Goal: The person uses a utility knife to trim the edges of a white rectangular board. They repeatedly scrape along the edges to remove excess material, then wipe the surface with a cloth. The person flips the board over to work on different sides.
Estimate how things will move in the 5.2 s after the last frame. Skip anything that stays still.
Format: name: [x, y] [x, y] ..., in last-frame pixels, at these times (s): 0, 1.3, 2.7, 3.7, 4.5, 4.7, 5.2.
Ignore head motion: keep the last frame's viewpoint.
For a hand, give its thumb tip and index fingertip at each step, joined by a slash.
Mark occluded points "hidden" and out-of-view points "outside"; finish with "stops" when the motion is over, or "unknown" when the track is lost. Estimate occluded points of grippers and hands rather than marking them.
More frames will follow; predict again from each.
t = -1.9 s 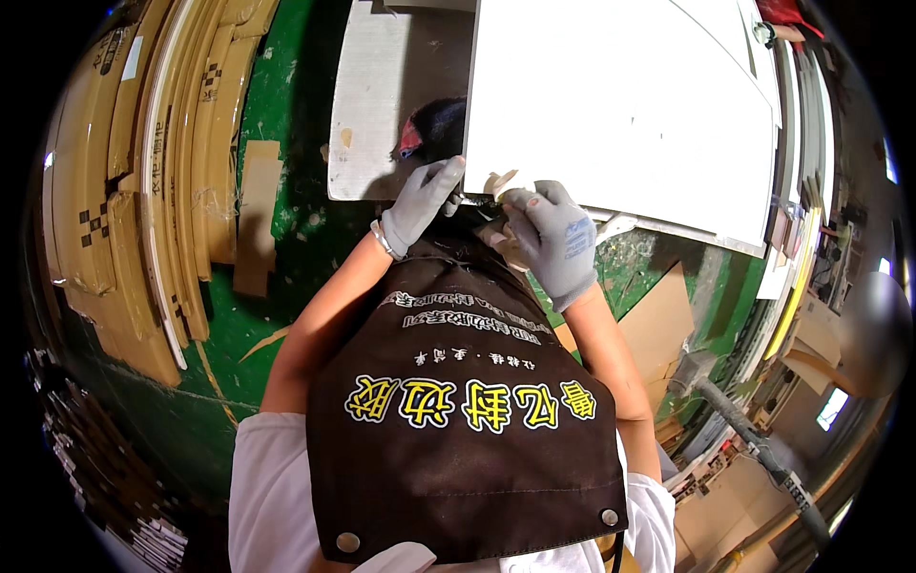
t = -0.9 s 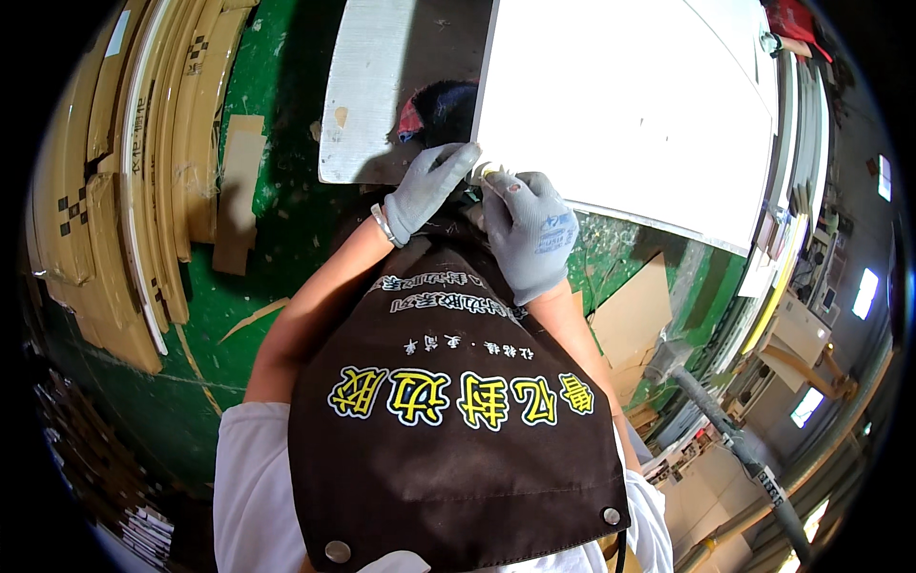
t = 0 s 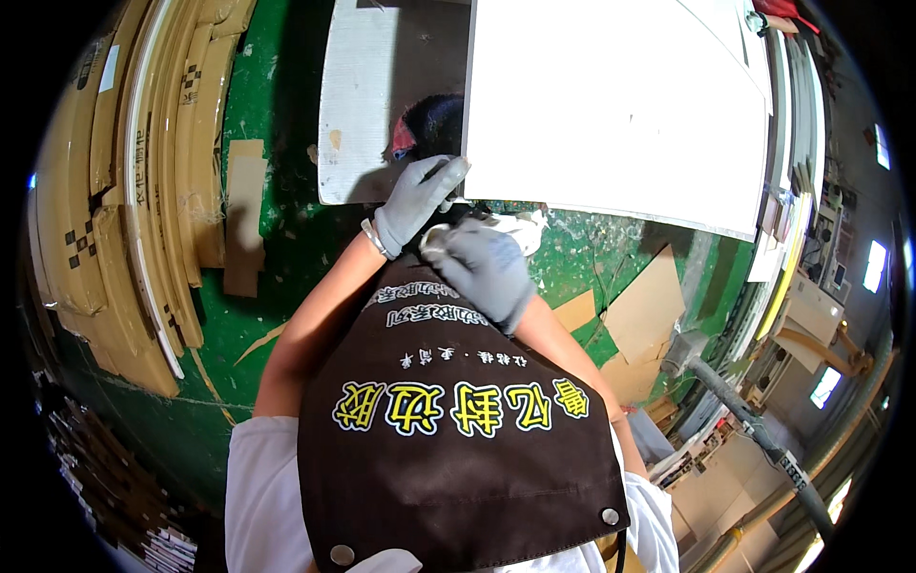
small metal utility blade: [432, 244] hidden [688, 215] [484, 236] [506, 227] [504, 230] [498, 220]
large white cloth: [518, 229] [518, 229] [284, 138] [372, 94] stops
left hand: [465, 162]/[471, 176] [427, 36]/[426, 33] [189, 74]/[193, 93] [456, 131]/[428, 153] [449, 135]/[427, 158] [427, 140]/[427, 159] [410, 137]/[393, 156]
right hand: [438, 253]/[436, 244] [665, 199]/[667, 194] [680, 216]/[679, 218] [487, 255]/[497, 230] [505, 241]/[501, 221] [516, 247]/[486, 227] [491, 248]/[505, 225]

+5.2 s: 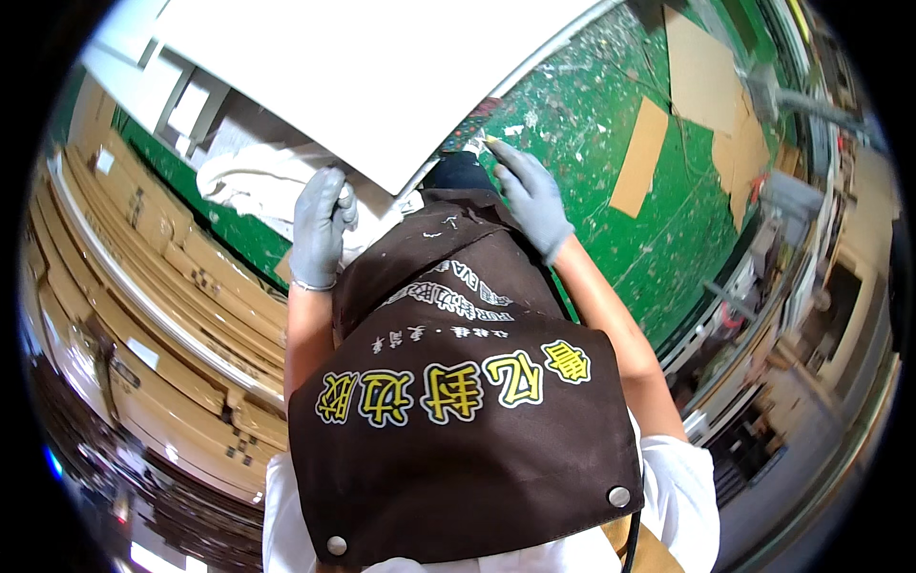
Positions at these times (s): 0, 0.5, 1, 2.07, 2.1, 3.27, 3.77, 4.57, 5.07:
small metal utility blade: [482, 143] [514, 83] [537, 58] [448, 243] [446, 246] [432, 252] [425, 258] [444, 164] [434, 163]
left hand: [339, 177]/[346, 199] [354, 171]/[362, 186] [352, 186]/[355, 169] [424, 240]/[441, 231] [424, 240]/[440, 233] [406, 233]/[426, 239] [410, 236]/[419, 240] [321, 181]/[342, 159] [326, 179]/[348, 160]
right hand: [500, 170]/[493, 141] [532, 109]/[511, 80] [551, 81]/[538, 53] [472, 253]/[433, 241] [471, 255]/[432, 243] [460, 265]/[417, 256] [452, 264]/[413, 264] [472, 183]/[453, 148] [473, 186]/[441, 151]

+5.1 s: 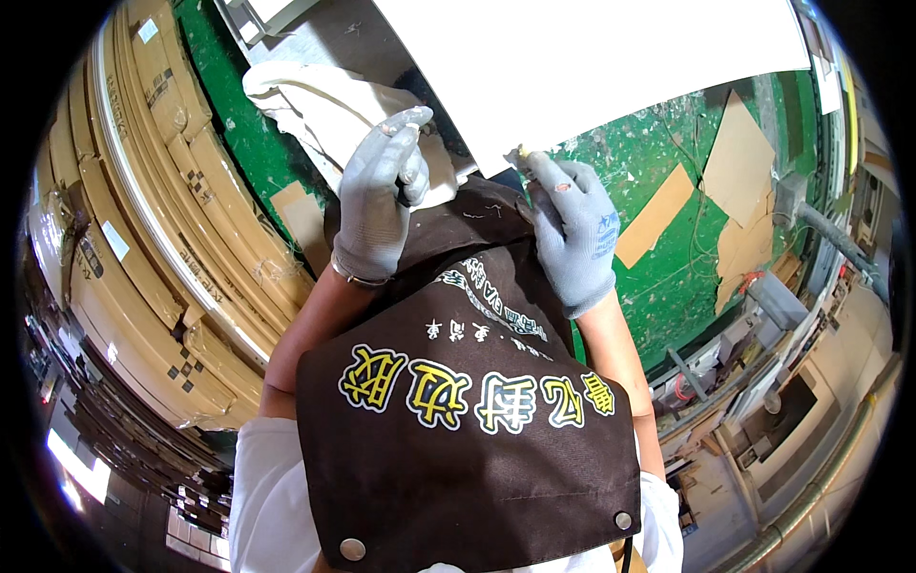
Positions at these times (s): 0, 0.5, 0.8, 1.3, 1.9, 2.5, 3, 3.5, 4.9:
left hand: [402, 129]/[430, 120] [403, 129]/[431, 119] [403, 130]/[432, 122] [405, 132]/[433, 122] [410, 131]/[439, 124] [410, 130]/[435, 122] [408, 132]/[434, 123] [407, 132]/[435, 123] [426, 132]/[442, 125]

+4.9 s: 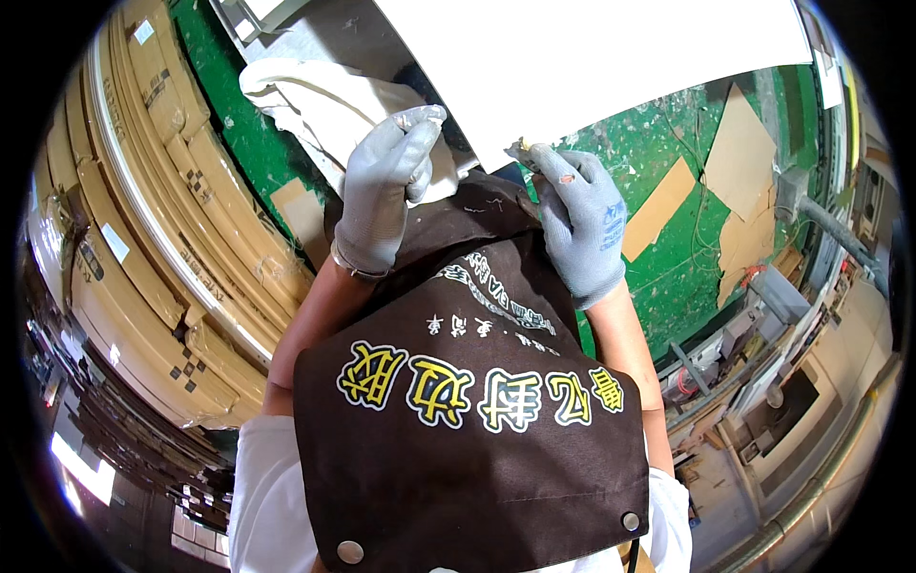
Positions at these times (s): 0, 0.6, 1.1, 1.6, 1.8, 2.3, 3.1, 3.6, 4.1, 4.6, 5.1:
small metal utility blade: [518, 153] [505, 175] [514, 149] [512, 153] [513, 153] [475, 212] [425, 247] [526, 157] [478, 202] [457, 200] [518, 147]
left hand: [426, 127]/[442, 120] [429, 129]/[443, 126] [427, 137]/[444, 130] [425, 136]/[444, 128] [425, 135]/[443, 129] [424, 131]/[444, 130] [391, 119]/[422, 115] [393, 118]/[423, 112] [393, 120]/[422, 117] [393, 120]/[425, 119] [335, 116]/[359, 96]
right hand: [549, 186]/[535, 145] [543, 203]/[523, 165] [542, 187]/[526, 148] [544, 193]/[524, 153] [543, 191]/[525, 151] [524, 226]/[499, 195] [458, 254]/[437, 225] [549, 188]/[542, 149] [511, 218]/[496, 183] [477, 231]/[456, 194] [553, 173]/[537, 141]

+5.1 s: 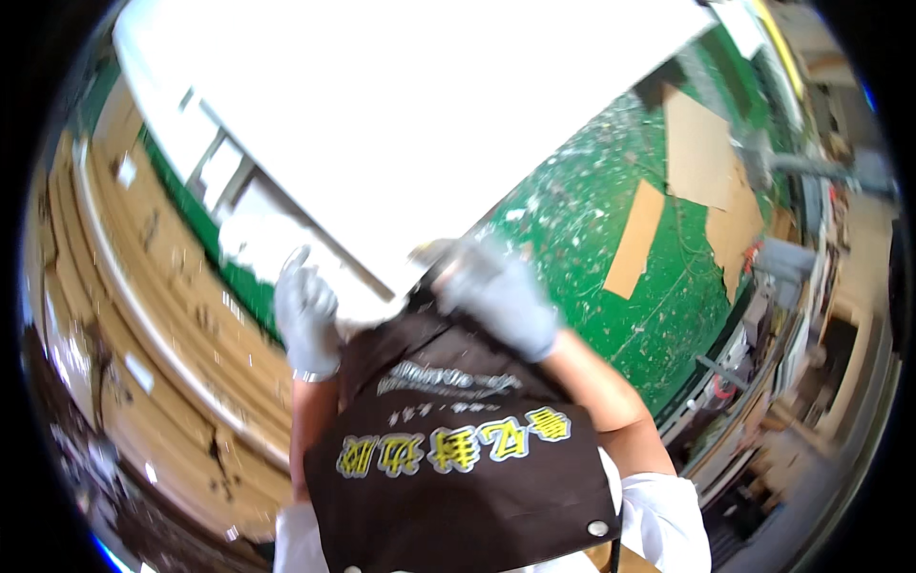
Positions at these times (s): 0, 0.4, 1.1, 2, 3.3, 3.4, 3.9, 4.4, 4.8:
small metal utility blade: [426, 262] [575, 87] [660, 24] [675, 15] [674, 17] [671, 14] [671, 12] [673, 19] [673, 20]
left hand: [294, 267]/[308, 245] [249, 144]/[269, 127] outside/[364, 2] outside outside stops
right hand: [458, 274]/[443, 249] [589, 87]/[571, 70] [669, 27]/[653, 17] [686, 17]/[674, 10] [679, 10]/[674, 11] [678, 9]/[673, 9] [677, 6]/[668, 6] [680, 18]/[675, 14] [681, 17]/[678, 18]

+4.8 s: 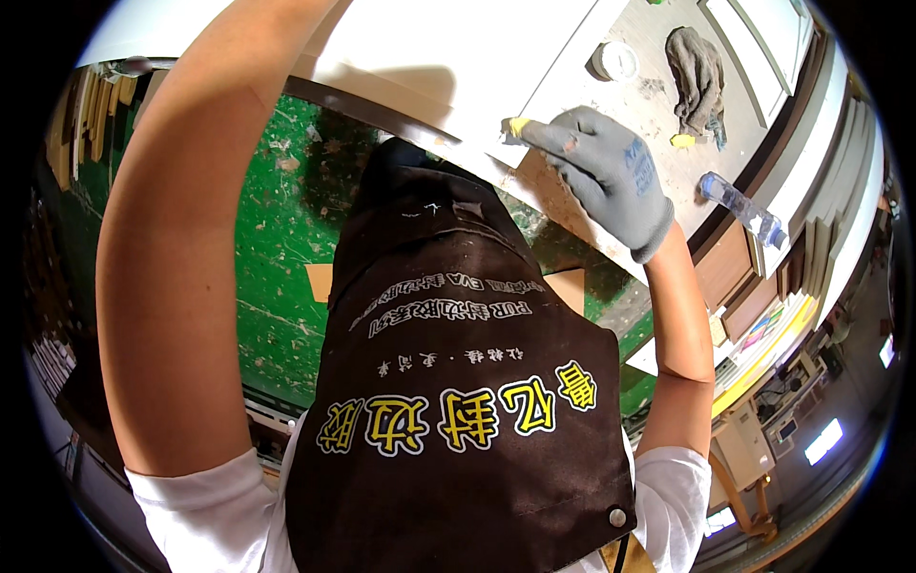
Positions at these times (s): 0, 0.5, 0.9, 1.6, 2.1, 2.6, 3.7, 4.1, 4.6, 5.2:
small metal utility blade: [512, 136] [514, 137] [546, 108] [482, 154] [612, 203] [630, 174] [614, 67] [612, 67] [659, 92] [564, 153]
right hand: [555, 167]/[522, 141] [534, 158]/[512, 143] [574, 126]/[546, 117] [491, 181]/[483, 164] [610, 209]/[616, 192] [630, 184]/[635, 168] [637, 85]/[626, 65] [634, 86]/[623, 66] [686, 113]/[653, 101] [605, 181]/[592, 147]

